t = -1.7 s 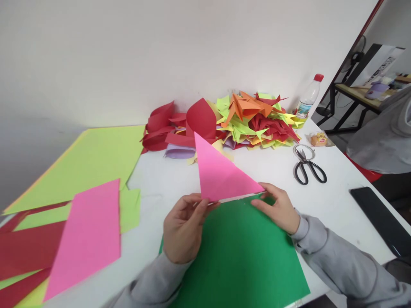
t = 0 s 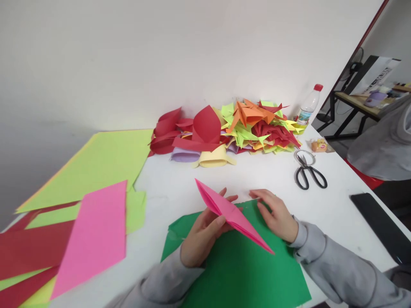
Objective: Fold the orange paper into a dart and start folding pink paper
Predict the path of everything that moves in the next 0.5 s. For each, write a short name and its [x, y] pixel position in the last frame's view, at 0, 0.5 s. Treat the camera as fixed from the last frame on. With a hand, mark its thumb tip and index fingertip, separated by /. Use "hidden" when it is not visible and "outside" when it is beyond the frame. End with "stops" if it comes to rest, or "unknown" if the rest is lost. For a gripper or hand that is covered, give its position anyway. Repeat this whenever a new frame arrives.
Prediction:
folded pink paper: [231, 215] [246, 236]
left hand: [224, 212]/[227, 191] [242, 244]/[246, 202]
right hand: [256, 206]/[248, 193] [243, 269]/[240, 206]

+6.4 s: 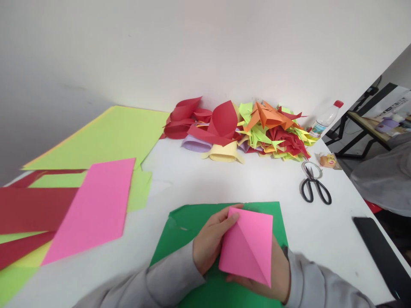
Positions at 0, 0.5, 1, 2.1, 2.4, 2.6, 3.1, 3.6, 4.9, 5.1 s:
folded pink paper: [248, 246] [250, 226] [249, 230] [248, 231] [249, 230] [249, 230] [249, 230] [248, 230] [246, 222] [250, 221]
left hand: [243, 211]/[244, 207] [233, 217]/[246, 200] [239, 230]/[252, 214] [238, 239]/[252, 214] [238, 241]/[252, 214] [240, 251]/[254, 216] [241, 251]/[254, 216] [244, 251]/[253, 212] [240, 241]/[243, 211] [241, 239]/[241, 220]
right hand: [222, 283]/[230, 228] [223, 268]/[230, 228] [220, 276]/[229, 230] [280, 200]/[273, 191] [266, 223]/[259, 199] [262, 214]/[259, 196] [276, 208]/[270, 192] [240, 248]/[247, 209] [245, 244]/[256, 207] [246, 240]/[261, 205]

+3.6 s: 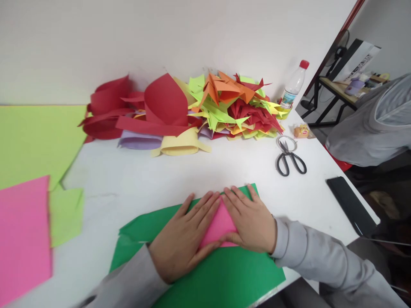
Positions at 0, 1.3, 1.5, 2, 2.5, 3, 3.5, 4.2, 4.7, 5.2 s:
folded pink paper: [223, 221] [221, 213] [224, 211] [231, 204] [230, 205] [208, 241] [211, 235] [213, 233] [215, 233] [216, 235]
left hand: [222, 242]/[225, 202] [216, 233]/[216, 203] [215, 233]/[215, 212] [206, 221]/[216, 218] [195, 240]/[197, 249] [205, 221]/[216, 215] [220, 230]/[219, 205] [218, 230]/[221, 203] [220, 231]/[218, 201] [215, 222]/[204, 187]
right hand: [215, 241]/[219, 199] [220, 235]/[231, 195] [222, 231]/[236, 191] [225, 222]/[222, 192] [227, 218]/[223, 192] [216, 244]/[211, 215] [218, 235]/[212, 211] [237, 229]/[240, 230] [230, 222]/[240, 215] [226, 216]/[235, 217]

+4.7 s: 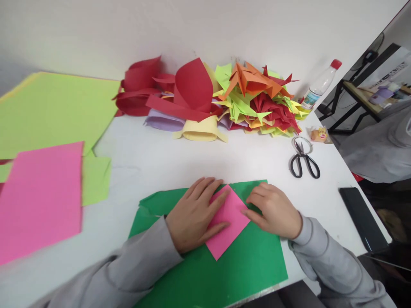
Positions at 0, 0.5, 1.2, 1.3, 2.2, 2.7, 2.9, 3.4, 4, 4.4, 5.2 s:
folded pink paper: [225, 221] [227, 223] [233, 202] [235, 200] [234, 195] [222, 189] [222, 188] [232, 195] [234, 197] [241, 201] [233, 207]
left hand: [229, 220]/[230, 192] [228, 210]/[221, 175] [220, 216]/[232, 212] [223, 220]/[235, 220] [221, 227]/[236, 226] [208, 208]/[219, 210] [210, 209]/[219, 211] [216, 214]/[225, 215] [219, 231]/[230, 229] [208, 204]/[217, 208] [196, 202]/[205, 196]
right hand: [240, 213]/[250, 208] [236, 207]/[245, 209] [243, 217]/[233, 215] [241, 213]/[233, 211] [235, 220]/[232, 223] [261, 186]/[256, 188] [255, 195]/[249, 190] [249, 211]/[238, 210] [238, 236]/[229, 234] [253, 238]/[243, 237] [266, 225]/[254, 230]

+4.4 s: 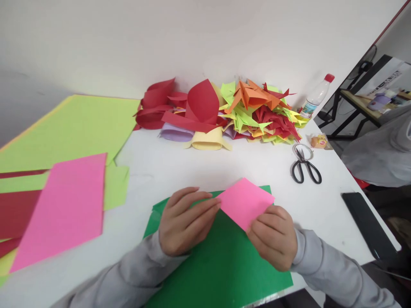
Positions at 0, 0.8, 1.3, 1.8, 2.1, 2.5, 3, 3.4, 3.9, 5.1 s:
folded pink paper: [245, 204] [238, 209] [235, 219] [245, 208] [247, 202] [247, 221] [247, 233] [239, 264] [242, 259] [239, 258]
left hand: [215, 208]/[223, 211] [205, 205]/[212, 199] [236, 222]/[240, 215] [239, 216]/[234, 222] [237, 213]/[239, 213] [221, 203]/[221, 218] [232, 213]/[223, 227] [239, 223]/[231, 237] [237, 222]/[228, 238] [238, 222]/[224, 238]
right hand: [256, 237]/[247, 238] [268, 226]/[257, 230] [255, 196]/[254, 197] [256, 189]/[254, 192] [255, 187]/[255, 190] [250, 198]/[248, 198] [252, 193]/[253, 201] [235, 220]/[241, 229] [238, 216]/[244, 222] [239, 212]/[245, 222]

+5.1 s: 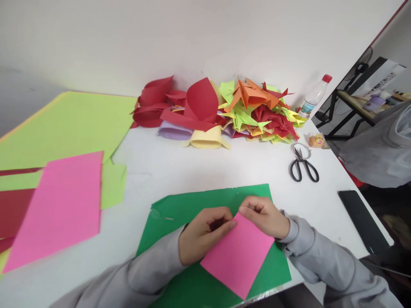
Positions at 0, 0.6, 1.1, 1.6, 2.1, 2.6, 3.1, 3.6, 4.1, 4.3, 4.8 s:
folded pink paper: [239, 254] [230, 266] [224, 249] [219, 226] [231, 209] [231, 206] [236, 195] [231, 202] stops
left hand: [237, 219]/[224, 235] [237, 220]/[224, 238] [223, 204]/[216, 220] [212, 189]/[209, 203] [221, 196]/[222, 199] [229, 205]/[230, 201] [219, 192]/[214, 186] [230, 219]/[226, 188] [231, 222]/[234, 198] [231, 221]/[234, 198] [232, 225]/[234, 206]
right hand: [238, 210]/[244, 220] [233, 228]/[244, 233] [240, 224]/[247, 225] [250, 202]/[253, 207] [251, 189]/[255, 200] [250, 190]/[253, 193] [256, 184]/[260, 189] [249, 197]/[246, 197] [253, 193]/[246, 189] [253, 198]/[245, 192] [254, 205]/[246, 206]

